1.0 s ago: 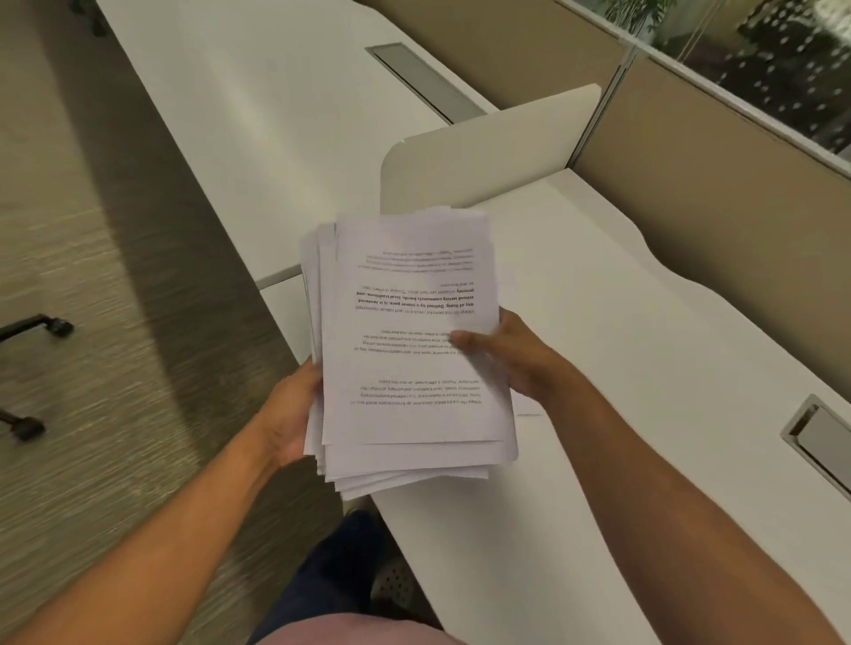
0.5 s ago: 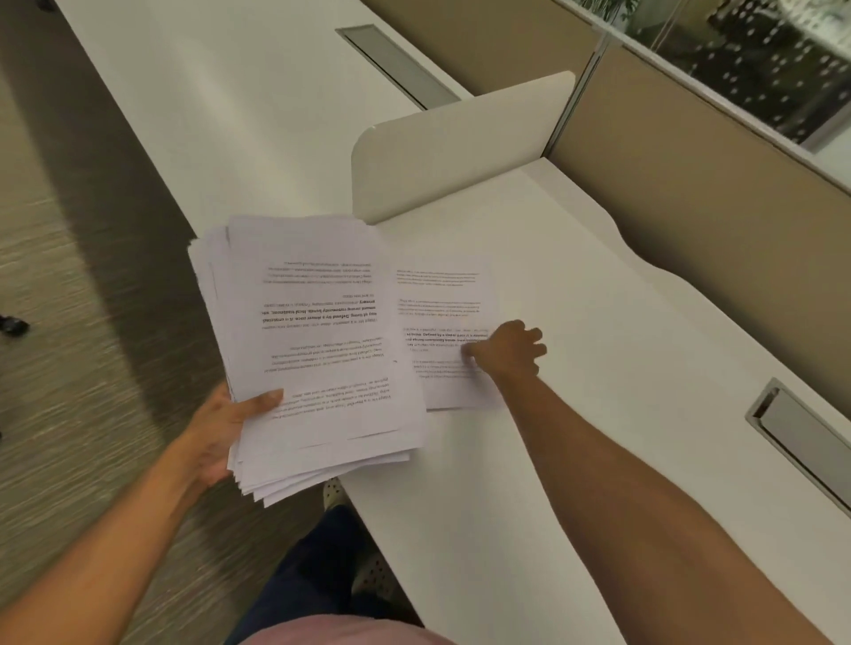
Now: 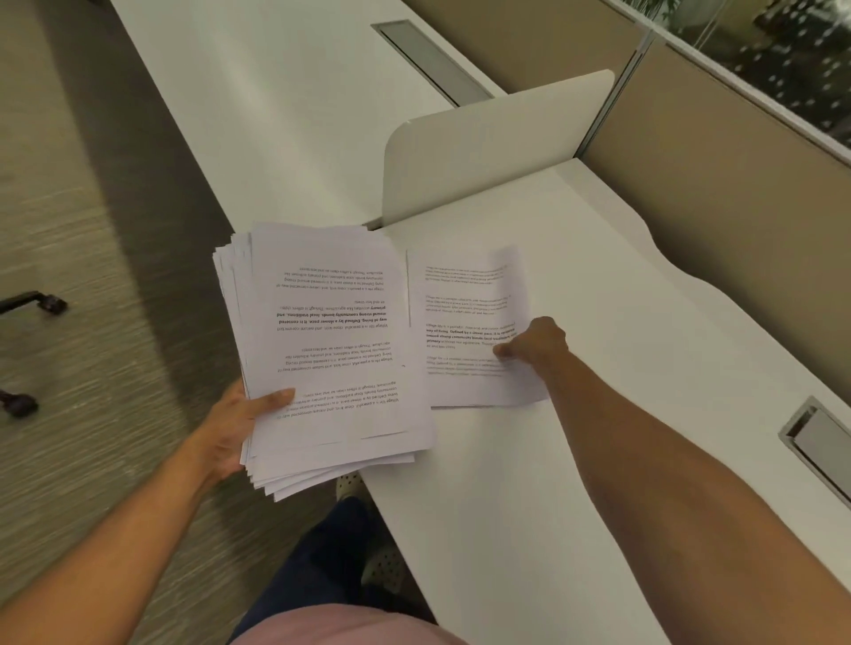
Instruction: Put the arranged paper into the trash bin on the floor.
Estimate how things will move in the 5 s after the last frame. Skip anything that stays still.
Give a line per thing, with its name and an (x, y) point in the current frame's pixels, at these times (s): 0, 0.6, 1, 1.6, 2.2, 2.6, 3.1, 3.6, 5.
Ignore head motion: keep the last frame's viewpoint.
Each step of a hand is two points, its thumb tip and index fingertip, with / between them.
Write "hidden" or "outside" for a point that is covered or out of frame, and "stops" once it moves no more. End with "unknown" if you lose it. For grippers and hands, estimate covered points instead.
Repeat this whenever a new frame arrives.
stack of printed papers: (328, 355) (352, 339) (431, 333) (586, 229) (572, 279) (610, 313) outside outside outside
printed paper sheet: (472, 327) (474, 286) (455, 322) (585, 253) (564, 297) (595, 334) outside outside outside
left hand: (296, 400)/(295, 367) (340, 375)/(338, 343) (391, 378)/(392, 341) (512, 251)/(509, 213) (515, 298)/(532, 259) (558, 335)/(574, 308) outside outside outside
right hand: (494, 353)/(522, 343) (522, 316)/(524, 296) (537, 299)/(508, 319) (608, 286)/(627, 271) (573, 326)/(615, 316) (632, 387)/(678, 368) outside outside outside

